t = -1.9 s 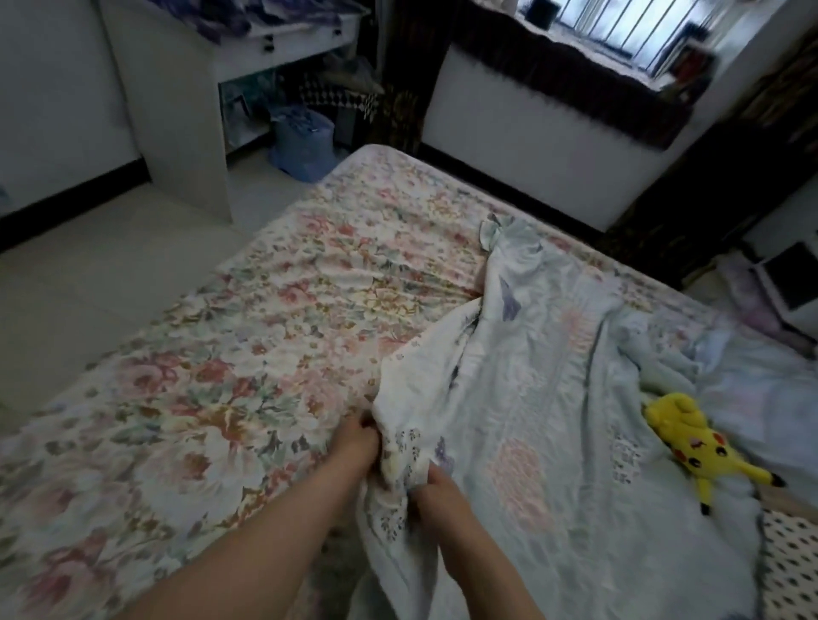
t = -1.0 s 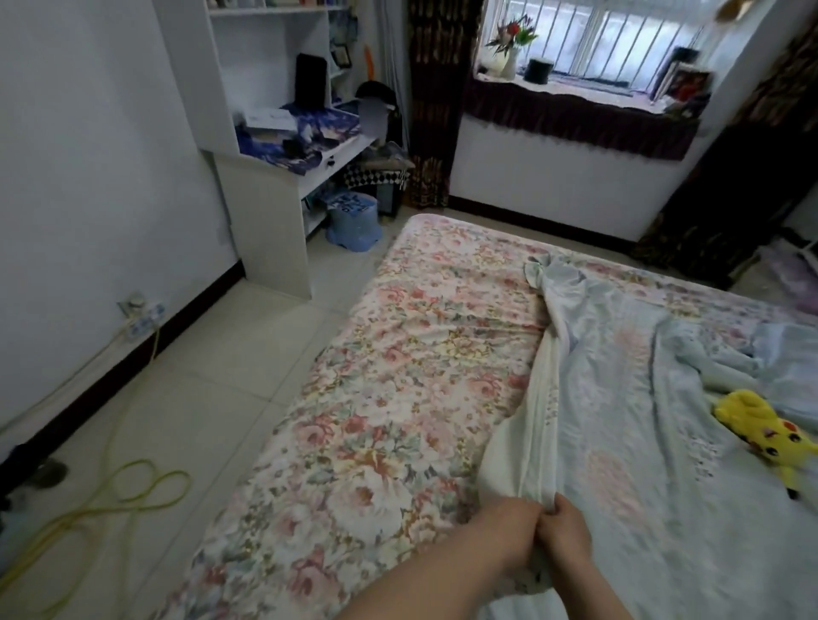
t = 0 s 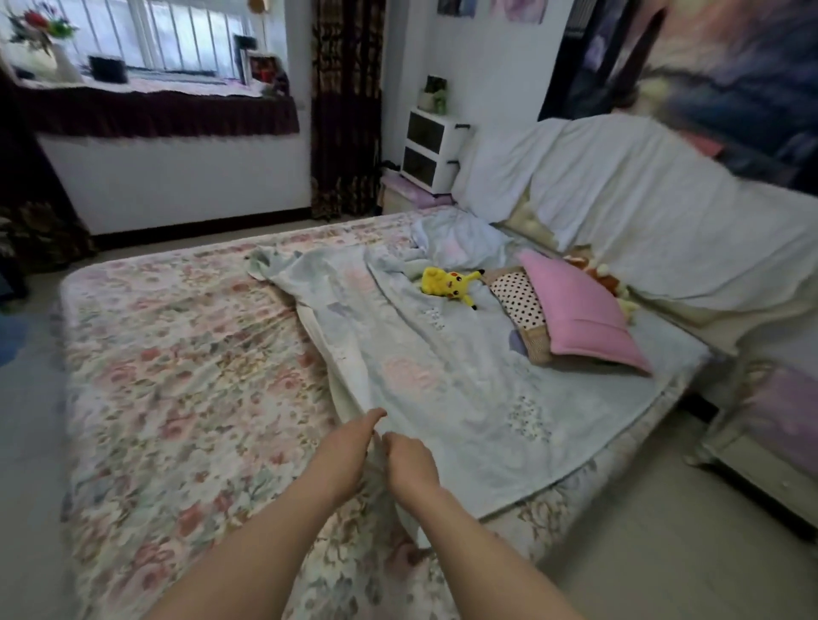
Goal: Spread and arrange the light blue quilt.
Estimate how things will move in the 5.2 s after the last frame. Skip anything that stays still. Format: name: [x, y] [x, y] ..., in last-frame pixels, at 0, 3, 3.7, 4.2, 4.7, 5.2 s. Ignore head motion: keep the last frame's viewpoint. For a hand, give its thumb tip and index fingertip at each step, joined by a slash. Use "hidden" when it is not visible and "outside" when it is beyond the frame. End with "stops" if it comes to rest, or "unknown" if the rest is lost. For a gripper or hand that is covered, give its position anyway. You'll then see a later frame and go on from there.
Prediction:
light blue quilt with hearts: [460, 358] hidden [361, 482] [359, 487] [353, 471] [424, 374]

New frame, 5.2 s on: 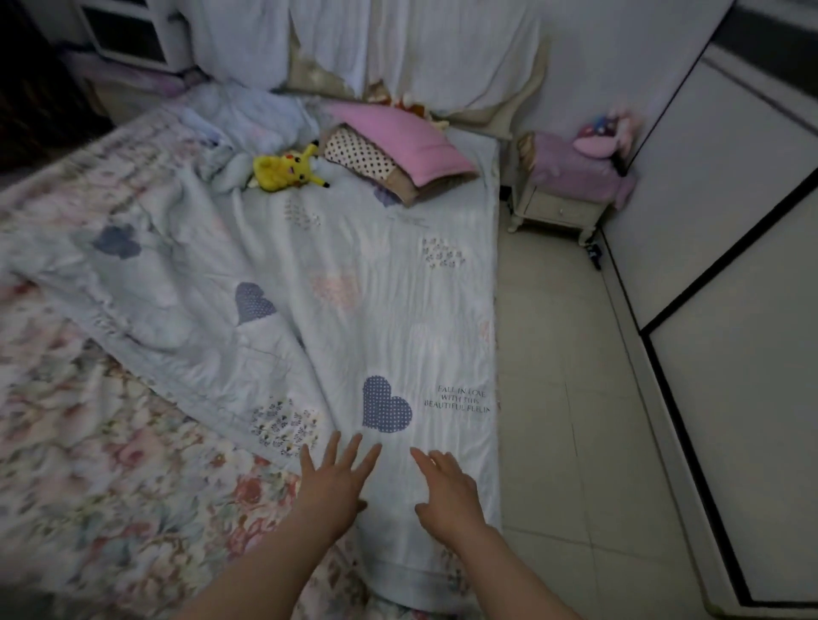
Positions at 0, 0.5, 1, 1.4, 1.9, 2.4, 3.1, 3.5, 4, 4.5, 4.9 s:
left hand: [365, 489]/[373, 428] [218, 398]/[214, 331] outside outside outside/[19, 229] outside outside outside outside outside outside
right hand: [417, 495]/[413, 436] [317, 403]/[299, 334] [147, 322]/[126, 237] [124, 291]/[98, 213] [130, 284]/[123, 225] outside outside outside outside outside outside

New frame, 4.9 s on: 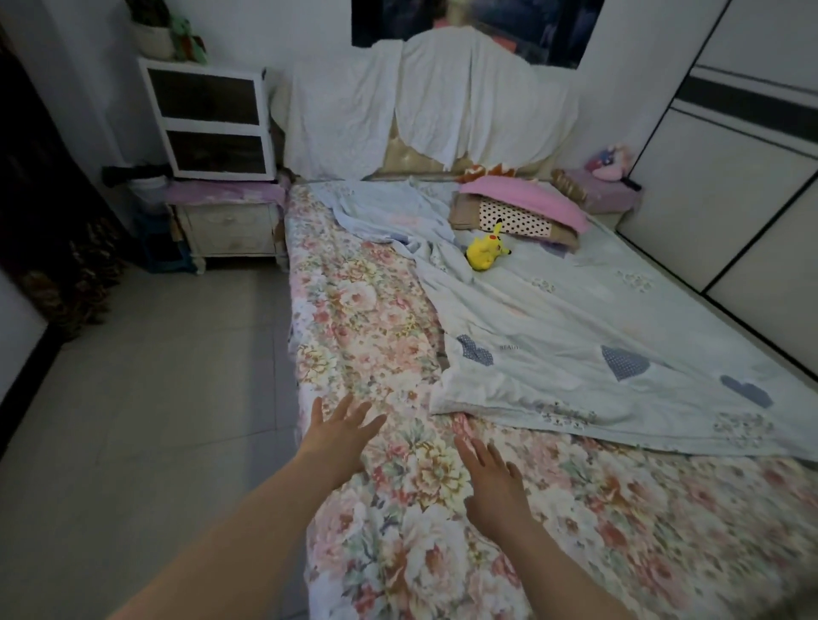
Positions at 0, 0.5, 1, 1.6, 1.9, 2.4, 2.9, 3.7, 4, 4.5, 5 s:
floral bed sheet: [415, 435] [415, 435] [415, 435] [409, 409] [398, 416] [394, 410] [389, 399] [385, 370] [396, 361] stops
left hand: [361, 460]/[380, 406] [308, 422]/[339, 380] [312, 405]/[338, 385] [336, 423]/[344, 419] [320, 427]/[328, 418] [296, 415]/[307, 410] [279, 415]/[285, 414] [308, 385]/[318, 388] [305, 354]/[325, 345] [281, 271]/[300, 259] [304, 246]/[311, 236]
right hand: [471, 494]/[457, 430] [390, 465]/[396, 406] [362, 445]/[373, 409] [356, 448]/[359, 451] unknown

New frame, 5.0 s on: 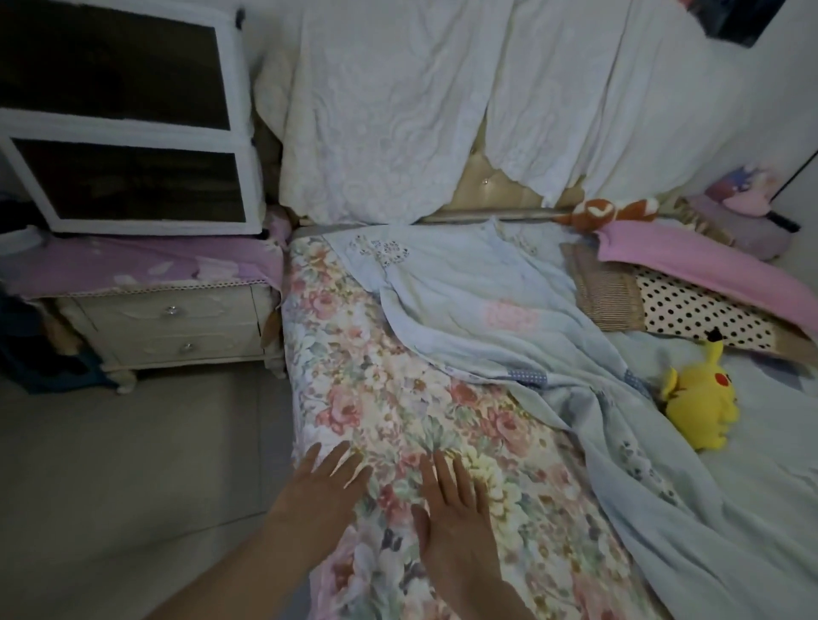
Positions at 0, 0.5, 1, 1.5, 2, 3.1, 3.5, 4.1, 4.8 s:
light blue quilt with hearts: [613, 384] [613, 384] [613, 384] [436, 337] [453, 336] [411, 211] [391, 217] [349, 194] [353, 196]
left hand: [359, 505]/[373, 455] [334, 432]/[336, 398] [376, 410]/[379, 381] [367, 423]/[362, 392] [349, 418]/[353, 407] [328, 267]/[334, 255] [352, 244]/[343, 232] [314, 237]/[314, 218] [306, 234]/[311, 223]
right hand: [422, 493]/[427, 475] [356, 447]/[361, 428] [379, 407]/[375, 390] [371, 382]/[371, 383] [357, 394]/[356, 402] [369, 276]/[377, 269] [369, 288]/[375, 274] [313, 269]/[313, 265] [312, 277]/[310, 272]

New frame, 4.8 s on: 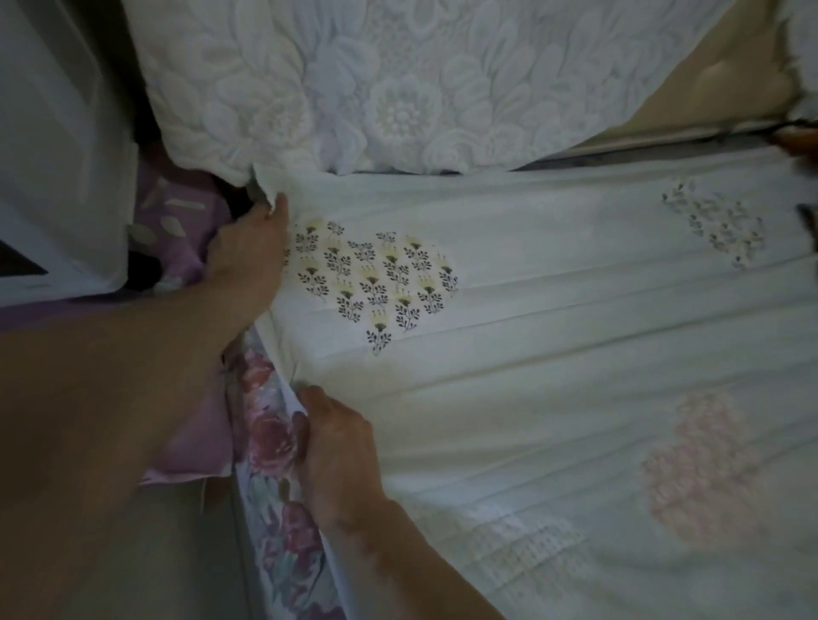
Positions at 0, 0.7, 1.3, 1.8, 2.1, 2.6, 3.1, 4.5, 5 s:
light blue quilt with hearts: [562, 384] [723, 557] outside outside outside outside outside hidden [783, 518]
left hand: [264, 230]/[274, 191] [331, 561]/[341, 565] outside outside outside outside outside unknown
right hand: [298, 412]/[289, 386] outside outside outside outside outside outside unknown

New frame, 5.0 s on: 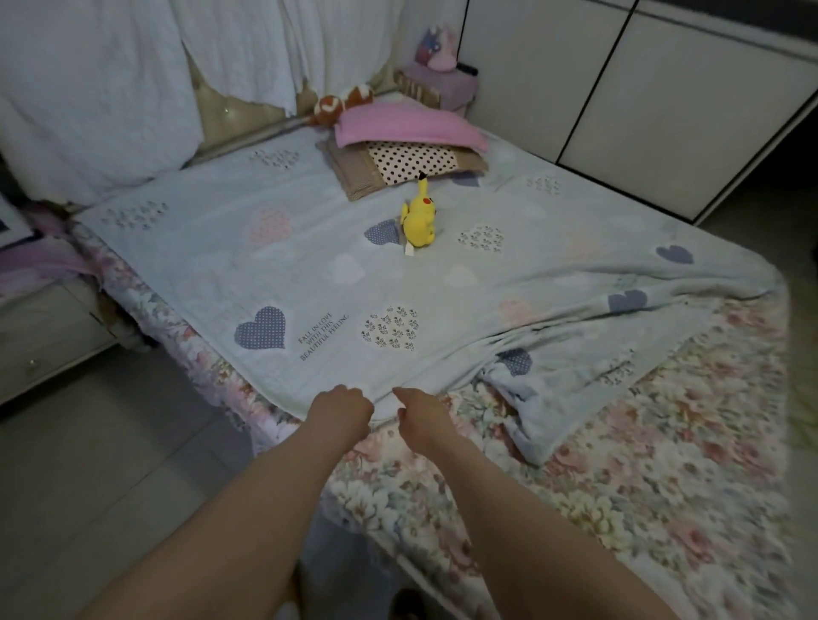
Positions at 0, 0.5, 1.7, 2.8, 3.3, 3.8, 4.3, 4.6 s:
light blue quilt with hearts: [415, 275] [415, 275] [415, 275] [415, 275] [415, 275] [415, 275] [415, 275] [548, 309]
left hand: [362, 418]/[358, 410] [414, 464]/[404, 455] [651, 616]/[615, 585] outside outside [793, 565]/[745, 508] [580, 460]/[560, 429] [560, 466]/[529, 435]
right hand: [401, 406]/[397, 381] [477, 458]/[469, 419] [714, 602]/[675, 541] outside outside [767, 455]/[735, 437] [589, 459]/[553, 442] [573, 429]/[564, 430]

